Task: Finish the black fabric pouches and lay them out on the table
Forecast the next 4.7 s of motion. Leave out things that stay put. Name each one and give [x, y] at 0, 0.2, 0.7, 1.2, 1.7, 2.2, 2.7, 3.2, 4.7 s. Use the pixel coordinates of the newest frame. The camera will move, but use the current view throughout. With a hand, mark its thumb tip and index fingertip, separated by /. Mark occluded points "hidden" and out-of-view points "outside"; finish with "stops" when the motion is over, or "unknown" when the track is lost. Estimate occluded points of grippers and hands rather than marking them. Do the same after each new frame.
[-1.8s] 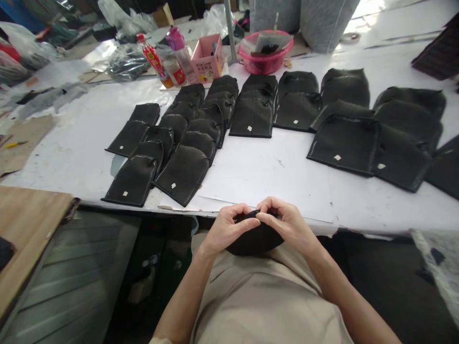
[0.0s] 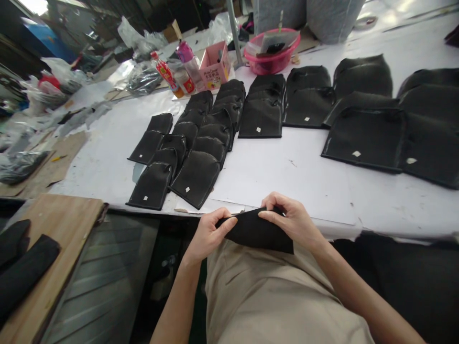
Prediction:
black fabric pouch: [257, 230] [250, 232] [249, 232] [246, 233] [245, 242] [244, 243] [250, 244] [258, 242] [249, 240]
left hand: [234, 219]/[229, 229] [227, 219]/[221, 230] [223, 223]/[219, 233] [228, 226]/[229, 230] [247, 226]/[245, 237] [249, 229]/[244, 232] [252, 231]/[245, 233] [252, 230]/[248, 234] [254, 234]/[247, 232]
right hand: [262, 213]/[272, 217] [265, 222]/[276, 224] [263, 222]/[270, 223] [256, 229]/[262, 229] [252, 236]/[254, 238] [251, 238]/[255, 240] [250, 230]/[253, 219] [258, 230]/[256, 219] [261, 228]/[260, 232]

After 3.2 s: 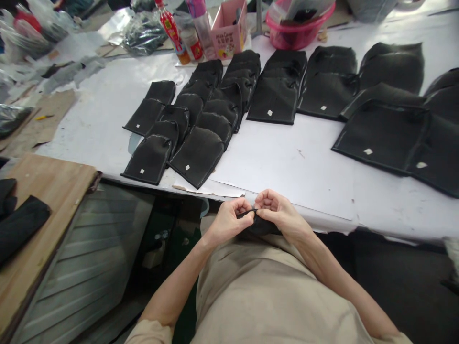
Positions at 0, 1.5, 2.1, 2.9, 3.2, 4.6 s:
black fabric pouch: [258, 226] [249, 222] [250, 223] [242, 217] [239, 217] [234, 220]
left hand: [252, 214]/[249, 217] [255, 218]/[248, 215] [256, 216]/[253, 218] [224, 196]/[215, 209] [212, 192]/[209, 205] [225, 204]/[219, 217]
right hand: [260, 214]/[258, 203] [263, 212]/[262, 216] [261, 209]/[264, 211] [266, 216]/[267, 207] [277, 205]/[276, 209] [243, 213]/[248, 211]

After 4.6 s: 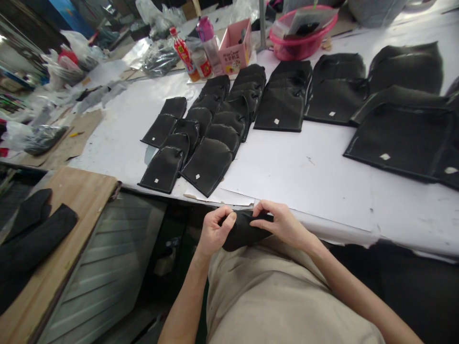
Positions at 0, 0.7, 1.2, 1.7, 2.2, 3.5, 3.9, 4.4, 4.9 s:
left hand: [234, 213]/[229, 226] [237, 213]/[234, 225] [240, 213]/[244, 221] [246, 214]/[244, 221] [242, 211]/[243, 217] [224, 204]/[222, 214] [226, 205]/[223, 214] [228, 208]/[226, 217] [222, 206]/[221, 215]
right hand: [253, 222]/[258, 221] [252, 215]/[261, 221] [252, 216]/[258, 221] [251, 212]/[257, 217] [252, 211]/[257, 212] [254, 212]/[254, 207] [253, 212]/[253, 209] [251, 217]/[253, 215] [251, 211]/[255, 215]

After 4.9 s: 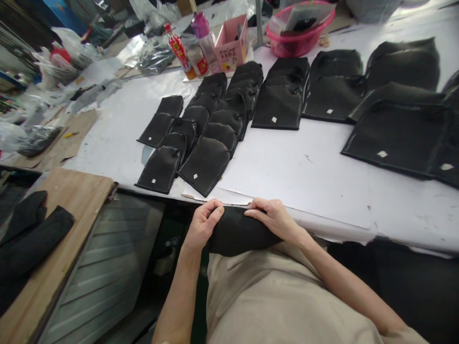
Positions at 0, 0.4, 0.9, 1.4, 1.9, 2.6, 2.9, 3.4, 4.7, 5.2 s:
black fabric pouch: [239, 230] [233, 230] [244, 229] [249, 227] [248, 215] [246, 224] [248, 229] [240, 232] [243, 233] [244, 236]
left hand: [219, 206]/[219, 214] [208, 202]/[208, 212] [210, 207]/[214, 217] [249, 209]/[240, 218] [219, 205]/[224, 203] [228, 223]/[229, 214] [233, 214]/[231, 217] [235, 213]/[232, 219] [238, 220]/[243, 216] [244, 227]/[248, 223]
right hand: [249, 210]/[253, 215] [265, 202]/[267, 210] [269, 192]/[271, 205] [256, 192]/[266, 207] [272, 182]/[276, 198] [264, 202]/[266, 206] [257, 210]/[259, 214] [249, 216]/[248, 215] [252, 223]/[252, 227] [251, 226]/[250, 228]

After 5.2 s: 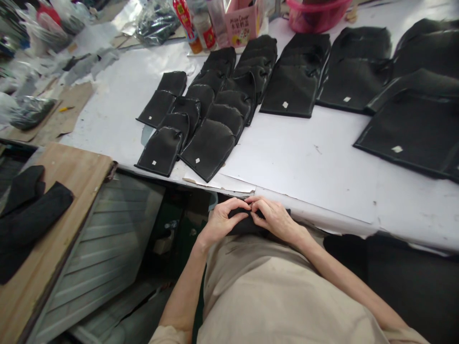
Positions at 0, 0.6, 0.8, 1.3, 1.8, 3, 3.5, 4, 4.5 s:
black fabric pouch: [245, 223] [246, 225] [246, 225] [251, 224] [254, 225] [256, 233] [259, 233] [253, 229] [250, 225]
left hand: [246, 214]/[251, 210] [247, 215]/[249, 214] [247, 215]/[247, 216] [245, 213]/[243, 215] [246, 214]/[243, 216] [245, 219]/[241, 220] [245, 215]/[239, 214] [237, 212]/[232, 212] [235, 207]/[229, 209]
right hand: [253, 213]/[253, 216] [254, 216]/[253, 219] [253, 218]/[253, 213] [268, 232]/[273, 229] [281, 233]/[284, 236] [293, 256]/[293, 247] [301, 253]/[297, 239] [305, 226]/[297, 204] [287, 212]/[290, 223]

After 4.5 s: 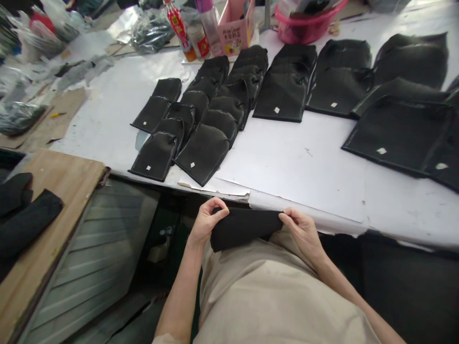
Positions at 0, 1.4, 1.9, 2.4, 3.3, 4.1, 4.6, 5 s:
black fabric pouch: [245, 227] [252, 218] [243, 206] [248, 197] [89, 206] outside outside hidden
left hand: [230, 210]/[224, 212] [240, 195]/[231, 207] [212, 187]/[218, 191] [210, 200]/[222, 194] [69, 216]/[70, 203] [228, 202]/[228, 206] [211, 210]/[211, 215] [229, 217]/[227, 220]
right hand: [280, 214]/[284, 224] [268, 179]/[270, 194] [267, 189]/[259, 196] [276, 179]/[268, 184] [276, 188]/[276, 195] unknown

